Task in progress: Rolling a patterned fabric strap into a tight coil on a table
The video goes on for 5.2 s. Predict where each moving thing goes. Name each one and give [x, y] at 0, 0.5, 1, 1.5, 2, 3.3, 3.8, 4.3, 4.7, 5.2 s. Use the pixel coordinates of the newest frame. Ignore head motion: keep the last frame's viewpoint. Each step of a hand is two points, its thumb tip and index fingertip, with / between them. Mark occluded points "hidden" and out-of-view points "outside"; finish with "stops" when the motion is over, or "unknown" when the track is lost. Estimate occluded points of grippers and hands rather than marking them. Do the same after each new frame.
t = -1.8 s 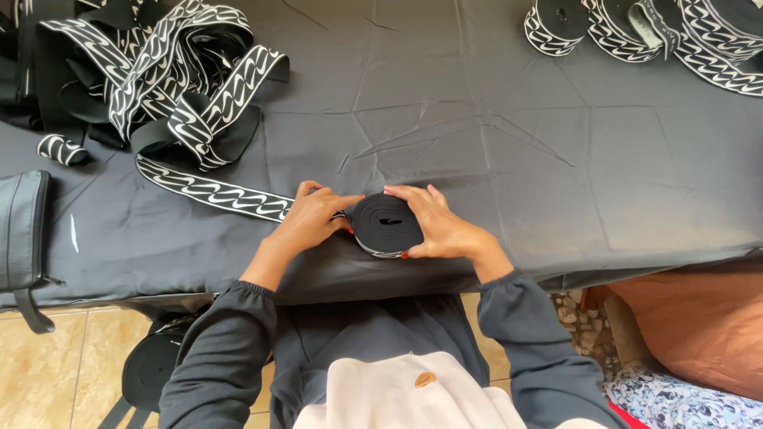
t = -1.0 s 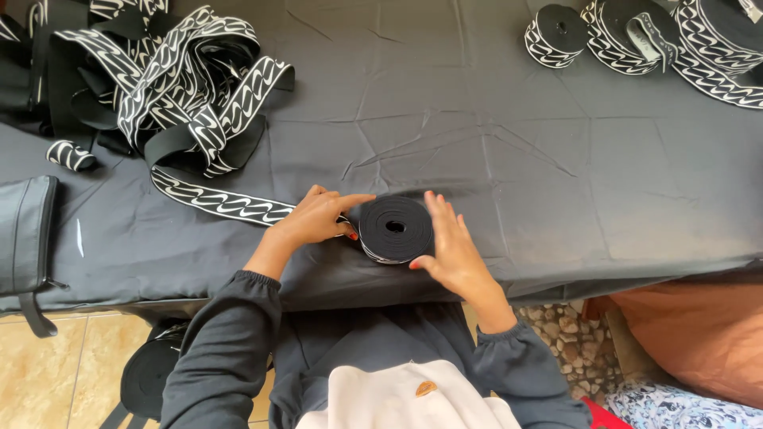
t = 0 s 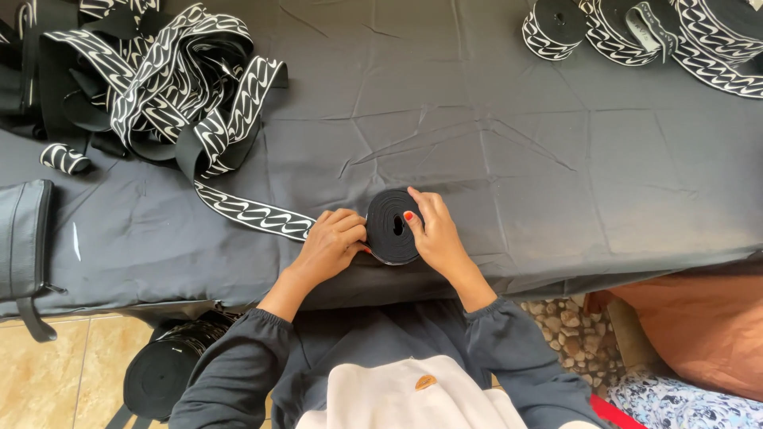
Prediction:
coiled black patterned strap roll: [397, 226] [398, 223] [390, 233] [385, 239] [391, 236] [397, 220] stops
tangled loose black-and-white strap: [181, 95] [181, 95] [181, 95] [181, 95] [181, 95] [181, 95] [181, 95] [185, 91] [180, 80] [195, 106]
left hand: [368, 243]/[358, 240] [364, 243]/[358, 243] [344, 240]/[335, 235] [348, 240]/[355, 218] [348, 241]/[363, 216] [368, 251]/[359, 234] [366, 250]/[358, 232] [276, 162]/[258, 131] [128, 38]/[117, 43] [81, 164]/outside
right hand: [408, 214]/[410, 190] [357, 255]/[399, 194] [388, 277]/[374, 203] [392, 301]/[359, 211] [414, 284]/[413, 198] [371, 261]/[388, 186] [386, 280]/[384, 193] [384, 266]/[381, 191] stops

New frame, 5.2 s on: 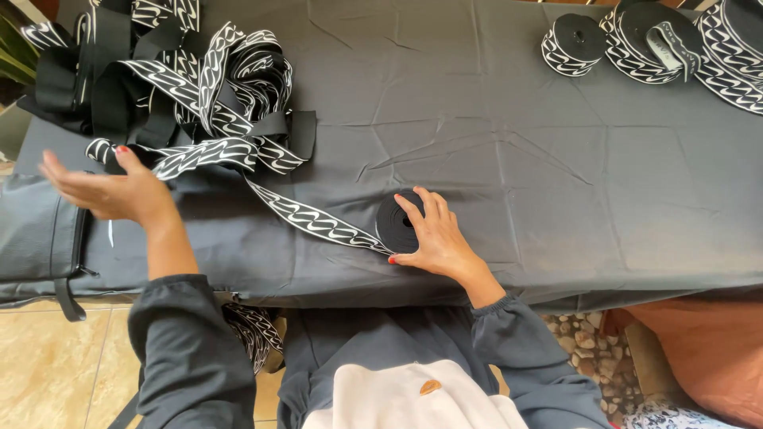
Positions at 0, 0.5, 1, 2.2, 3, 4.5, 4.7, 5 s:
tangled loose black-and-white strap: [227, 107] [237, 101] [198, 76] [179, 105] [186, 114] hidden [204, 120] [205, 123]
left hand: [121, 157]/[47, 157] [268, 156]/[294, 126] [158, 61]/[122, 72] [109, 101]/[102, 113] [246, 142]/[249, 136] unknown
right hand: [393, 262]/[397, 197] [394, 262]/[395, 198] [391, 250]/[396, 196] [391, 252]/[395, 198] [400, 251]/[402, 198] [410, 247]/[414, 197] [408, 243]/[414, 194] [411, 248]/[413, 196]

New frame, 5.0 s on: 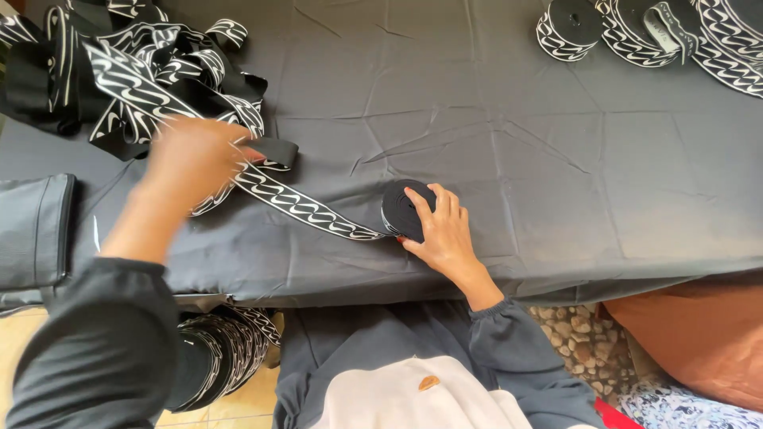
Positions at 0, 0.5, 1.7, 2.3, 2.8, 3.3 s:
coiled black patterned strap roll: [410, 210] [409, 208] [405, 226] [413, 222] [413, 218] [403, 223]
left hand: [251, 156]/[245, 140] [375, 224]/[364, 214] [377, 243]/[380, 203] [387, 257]/[375, 227] [389, 250]/[378, 237] [367, 222]/[380, 191]
right hand: [408, 243]/[408, 190] [405, 241]/[409, 188] [412, 279]/[387, 192] [415, 250]/[455, 193] [385, 267]/[417, 187] [399, 261]/[401, 190]

